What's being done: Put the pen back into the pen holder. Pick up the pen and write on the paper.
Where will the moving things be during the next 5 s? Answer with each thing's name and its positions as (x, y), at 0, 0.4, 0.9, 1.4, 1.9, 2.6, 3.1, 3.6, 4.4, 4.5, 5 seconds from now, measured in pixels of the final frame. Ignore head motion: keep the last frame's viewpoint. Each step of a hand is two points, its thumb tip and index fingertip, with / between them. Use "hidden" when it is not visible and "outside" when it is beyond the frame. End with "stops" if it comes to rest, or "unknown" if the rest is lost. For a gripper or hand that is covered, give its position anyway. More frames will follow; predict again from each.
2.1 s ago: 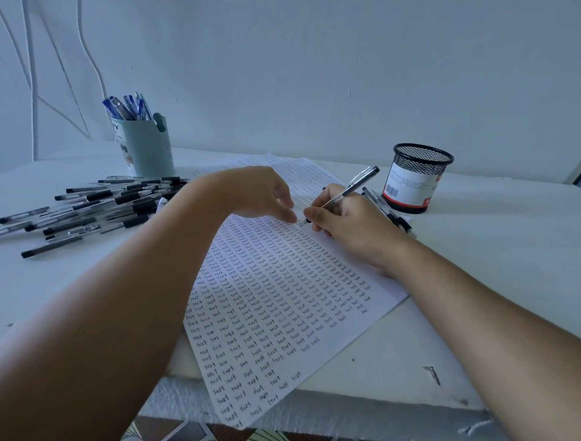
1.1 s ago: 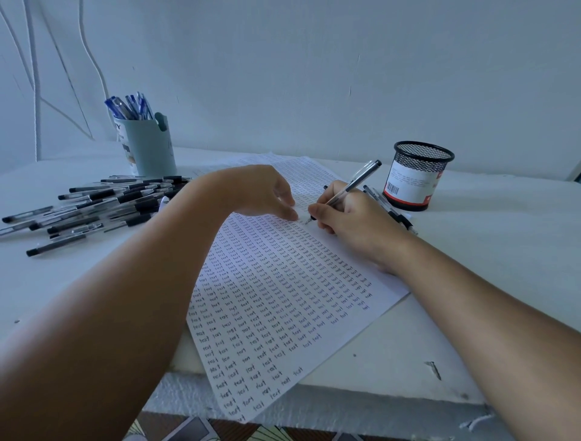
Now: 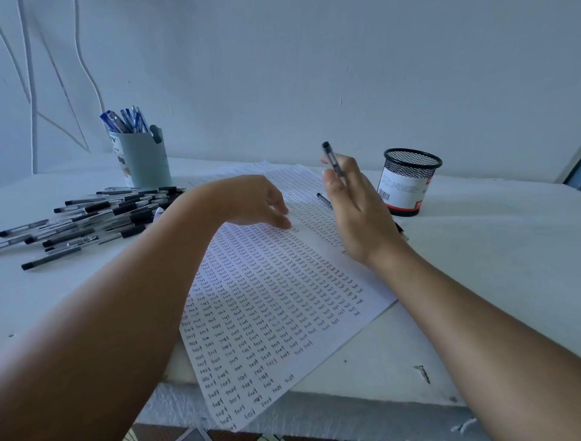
clear pen with black grip: (340, 173) (323, 192) (331, 208) (342, 219) (342, 219) (342, 219) hidden hidden hidden hidden hidden
clear pen with black grip: hidden hidden hidden hidden (119, 235) (155, 173) (270, 181) (336, 175) (324, 183) (331, 192) (354, 203)
left hand: (291, 224)/(288, 211) (291, 223)/(288, 211) (291, 223)/(289, 212) (179, 210)/(167, 209) (144, 227)/(139, 217) (162, 167)/(162, 172) (263, 152)/(264, 157) (287, 220)/(287, 209) (263, 209)/(274, 201) (263, 209)/(274, 202) (307, 214)/(305, 210)
right hand: (329, 170)/(324, 165) (324, 191)/(319, 175) (344, 211)/(338, 196) (209, 219)/(220, 209) (219, 225)/(224, 209) (220, 221)/(227, 203) (253, 174)/(248, 150) (355, 133)/(336, 156) (332, 171)/(312, 181) (316, 187)/(315, 192) (319, 211)/(323, 216)

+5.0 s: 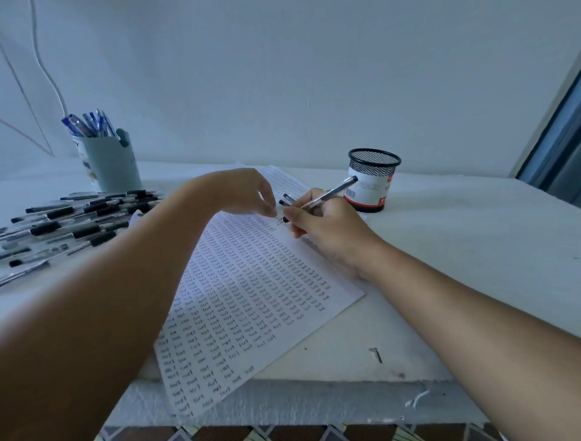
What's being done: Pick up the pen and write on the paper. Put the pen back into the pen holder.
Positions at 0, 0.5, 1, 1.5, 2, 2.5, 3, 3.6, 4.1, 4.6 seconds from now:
clear pen with black grip: (318, 201) (306, 201) (308, 204) (306, 203) (307, 203) (308, 202) (307, 203) (332, 186) (292, 189) (298, 201)
left hand: (276, 213)/(274, 209) (272, 225)/(271, 210) stops
right hand: (285, 210)/(289, 215) (275, 215)/(283, 217) (278, 215)/(285, 219) (278, 215)/(283, 219) (279, 213)/(285, 219) (280, 213)/(286, 219) (281, 213)/(287, 220) (312, 173)/(306, 199) (292, 188)/(298, 205) (309, 205)/(306, 186)

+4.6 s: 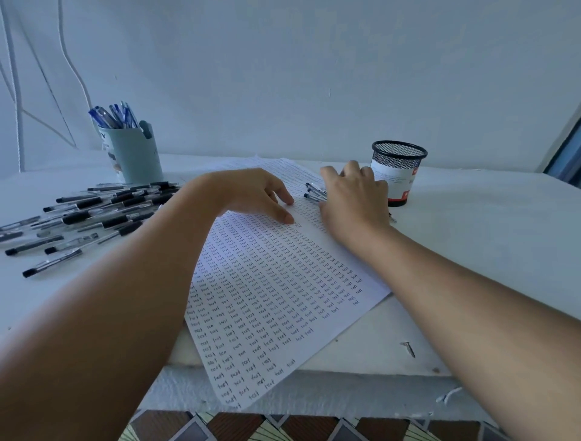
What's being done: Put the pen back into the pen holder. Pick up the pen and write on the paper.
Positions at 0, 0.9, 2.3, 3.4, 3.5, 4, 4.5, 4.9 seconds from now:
clear pen with black grip: (322, 194) (327, 205) hidden hidden hidden hidden hidden hidden
clear pen with black grip: (89, 237) (80, 238) (322, 158) (334, 193) stops
left hand: (295, 222)/(294, 205) (133, 238)/(106, 231) (271, 211)/(263, 203) (287, 201)/(285, 197) (296, 203)/(288, 200) (296, 218)/(293, 202) stops
right hand: (331, 198)/(328, 179) (134, 233)/(145, 224) (337, 118)/(333, 152) (309, 189)/(304, 205) (303, 204)/(303, 209) (298, 203)/(305, 209) stops

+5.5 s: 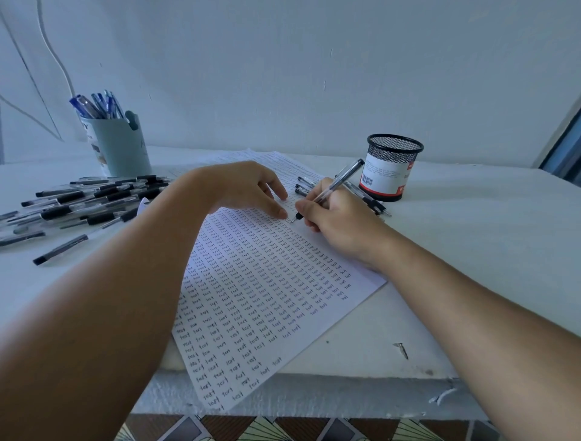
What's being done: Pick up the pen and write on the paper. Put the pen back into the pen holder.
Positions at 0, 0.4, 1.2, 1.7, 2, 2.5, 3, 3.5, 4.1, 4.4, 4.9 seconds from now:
clear pen with black grip: (328, 191) (328, 191) (362, 168) (312, 179) (310, 183) (311, 175) hidden hidden hidden hidden hidden
clear pen with black grip: hidden hidden hidden hidden hidden hidden hidden hidden (139, 197) (169, 140) (284, 164)
left hand: (287, 217)/(287, 201) (288, 217)/(287, 201) (288, 217)/(287, 201) (267, 184)/(267, 184) (268, 186)/(269, 186) (272, 183)/(270, 186) (262, 176)/(262, 180) (151, 212)/(145, 203) (151, 199)/(150, 192) (183, 134)/(184, 138) (262, 157)/(261, 172)
right hand: (296, 198)/(302, 211) (296, 198)/(304, 209) (326, 170)/(326, 177) (313, 175)/(306, 172) (301, 180)/(313, 183) (317, 171)/(325, 187) (277, 190)/(281, 168) (214, 215)/(226, 215) (214, 214)/(224, 212) (229, 198)/(234, 179) (265, 151)/(271, 166)

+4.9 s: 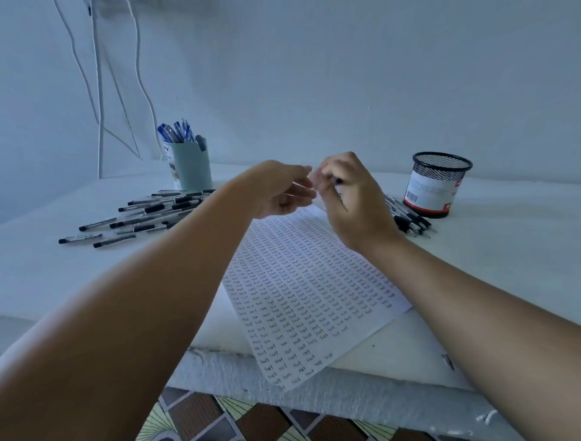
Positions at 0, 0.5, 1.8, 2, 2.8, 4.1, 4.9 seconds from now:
clear pen with black grip: (334, 182) (356, 176) (371, 210) (377, 207) (370, 208) (371, 206) (387, 155)
left hand: (312, 174)/(310, 188) (324, 218)/(317, 212) (334, 221)/(321, 207) (337, 225)/(321, 207) (336, 228)/(321, 207) (335, 228)/(322, 207) (322, 215)/(318, 207)
right hand: (318, 171)/(322, 183) (354, 135)/(348, 151) (339, 217)/(339, 221) (340, 216)/(345, 223) (338, 219)/(340, 225) (339, 217)/(344, 224) (380, 154)/(367, 166)

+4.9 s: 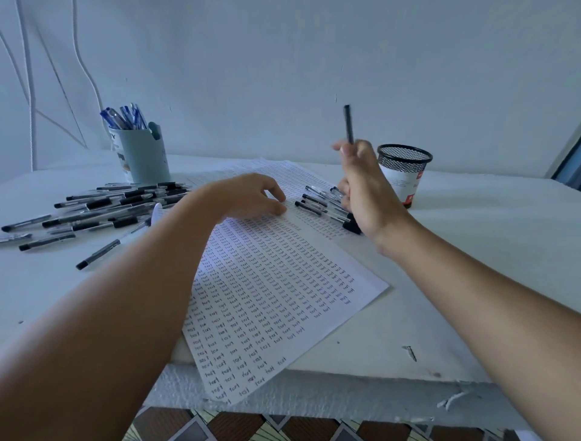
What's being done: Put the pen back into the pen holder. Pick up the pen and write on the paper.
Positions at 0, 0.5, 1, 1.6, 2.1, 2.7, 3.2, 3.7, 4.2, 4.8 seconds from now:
clear pen with black grip: (350, 145) (326, 182) (326, 196) hidden hidden hidden hidden hidden hidden hidden
clear pen with black grip: (122, 240) (122, 240) (122, 240) (122, 240) (113, 230) (216, 175) (268, 181) (314, 187) (341, 190) (346, 200)
left hand: (288, 208)/(284, 200) (289, 209)/(284, 202) (289, 207)/(284, 201) (161, 198)/(151, 198) (129, 218)/(114, 219) (227, 178)/(238, 185) (273, 216)/(270, 206) (265, 245)/(266, 208) (267, 211)/(266, 197) (297, 212)/(287, 202)
right hand: (343, 144)/(332, 157) (317, 177)/(320, 184) (334, 194)/(335, 198) (189, 215)/(189, 209) (174, 235)/(181, 219) (218, 181)/(214, 166) (302, 130)/(300, 161) (316, 168)/(307, 161) (323, 176)/(336, 188) (312, 202)/(315, 212)

